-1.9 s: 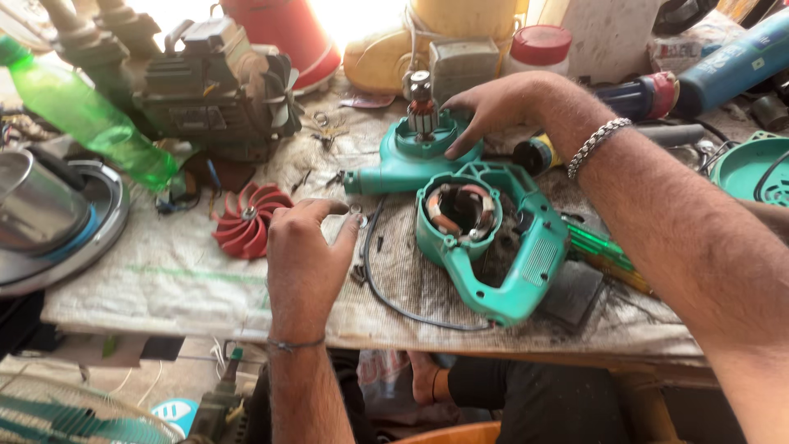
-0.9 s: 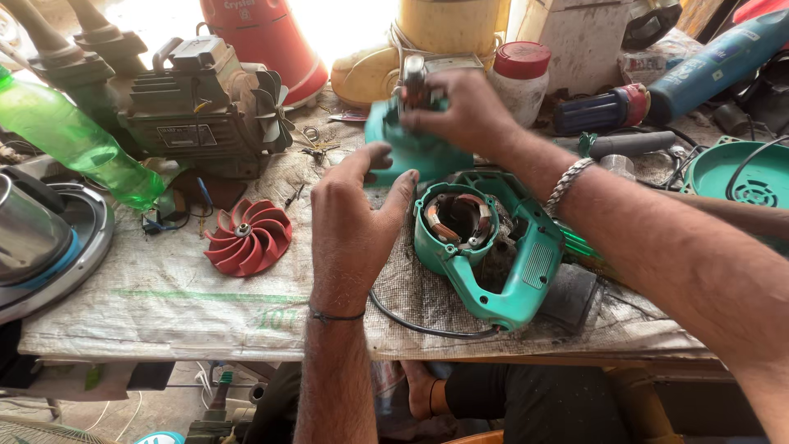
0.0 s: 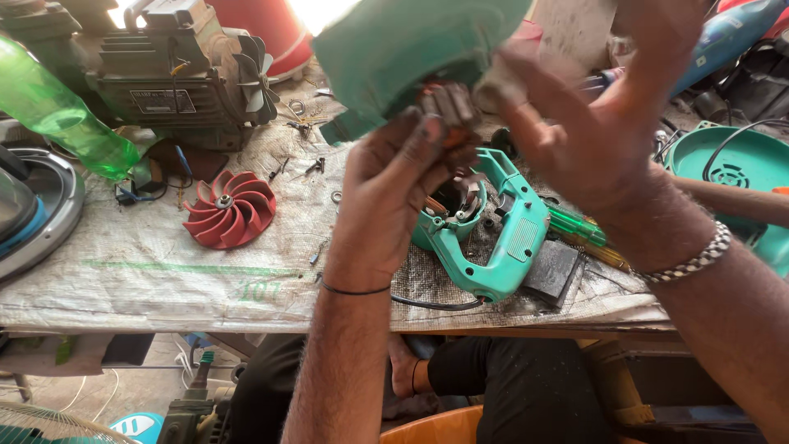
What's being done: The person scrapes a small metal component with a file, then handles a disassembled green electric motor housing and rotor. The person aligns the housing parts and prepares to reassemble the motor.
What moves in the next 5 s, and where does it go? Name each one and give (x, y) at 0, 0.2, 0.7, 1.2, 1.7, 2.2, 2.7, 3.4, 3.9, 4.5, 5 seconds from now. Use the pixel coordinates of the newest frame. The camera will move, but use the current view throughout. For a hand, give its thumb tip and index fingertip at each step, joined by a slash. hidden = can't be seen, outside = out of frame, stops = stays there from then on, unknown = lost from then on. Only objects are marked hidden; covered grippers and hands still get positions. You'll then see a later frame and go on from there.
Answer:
green blower casing half with rotor: (417, 52) (352, 51) (431, 77) (382, 77) (460, 108) (463, 132) (462, 145) (454, 159) (457, 163) stops
left hand: (431, 129)/(449, 109) (390, 123)/(407, 96) (443, 146)/(442, 119) (416, 141)/(411, 117) (455, 171)/(451, 150) (453, 190)/(447, 165) (449, 201)/(443, 165) (426, 213)/(421, 156) (417, 201)/(422, 166) (411, 186)/(416, 164) (406, 204)/(416, 158)
right hand: (514, 100)/(514, 56) (514, 82)/(549, 46) (498, 134)/(542, 56) (452, 169)/(467, 162) (527, 185)/(556, 48) (541, 180)/(548, 96) (534, 182)/(537, 119) (537, 156)/(535, 136) (531, 162)/(545, 137) (533, 156)/(514, 134) (537, 144)/(512, 134)

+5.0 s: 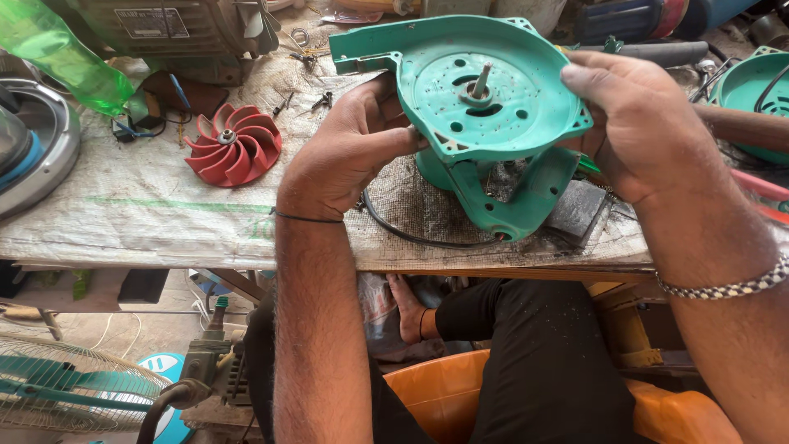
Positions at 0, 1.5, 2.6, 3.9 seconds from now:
left hand: (422, 135)/(434, 84) (395, 92)/(403, 81) (406, 79)/(416, 72) (428, 120)/(416, 73)
right hand: (572, 66)/(543, 58) (568, 44)/(529, 46) (575, 44)/(542, 37) (566, 79)/(545, 66)

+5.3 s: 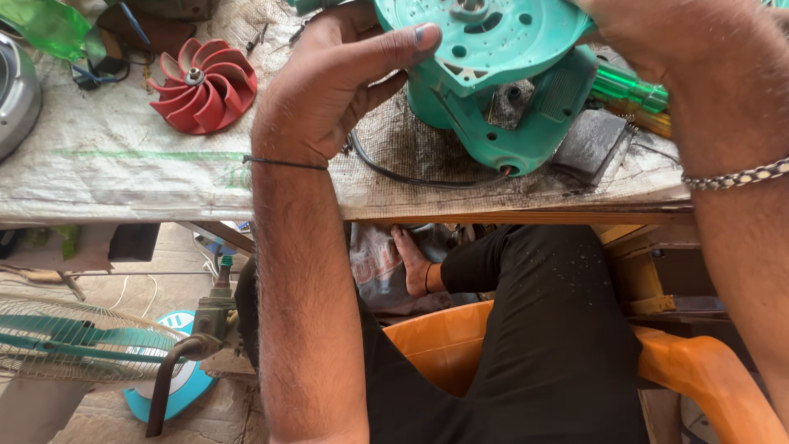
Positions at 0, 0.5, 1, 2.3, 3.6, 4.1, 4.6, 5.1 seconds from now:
green blower casing half with rotor: (475, 27) (483, 36) (472, 16) outside outside outside outside outside
green motor housing with handle and cord: (501, 117) (501, 117) (501, 117) (534, 93) (538, 101) (527, 70) (526, 80) (529, 133)
left hand: (416, 43)/(417, 9) (419, 39)/(423, 13) (414, 35)/(423, 16) outside outside outside outside outside

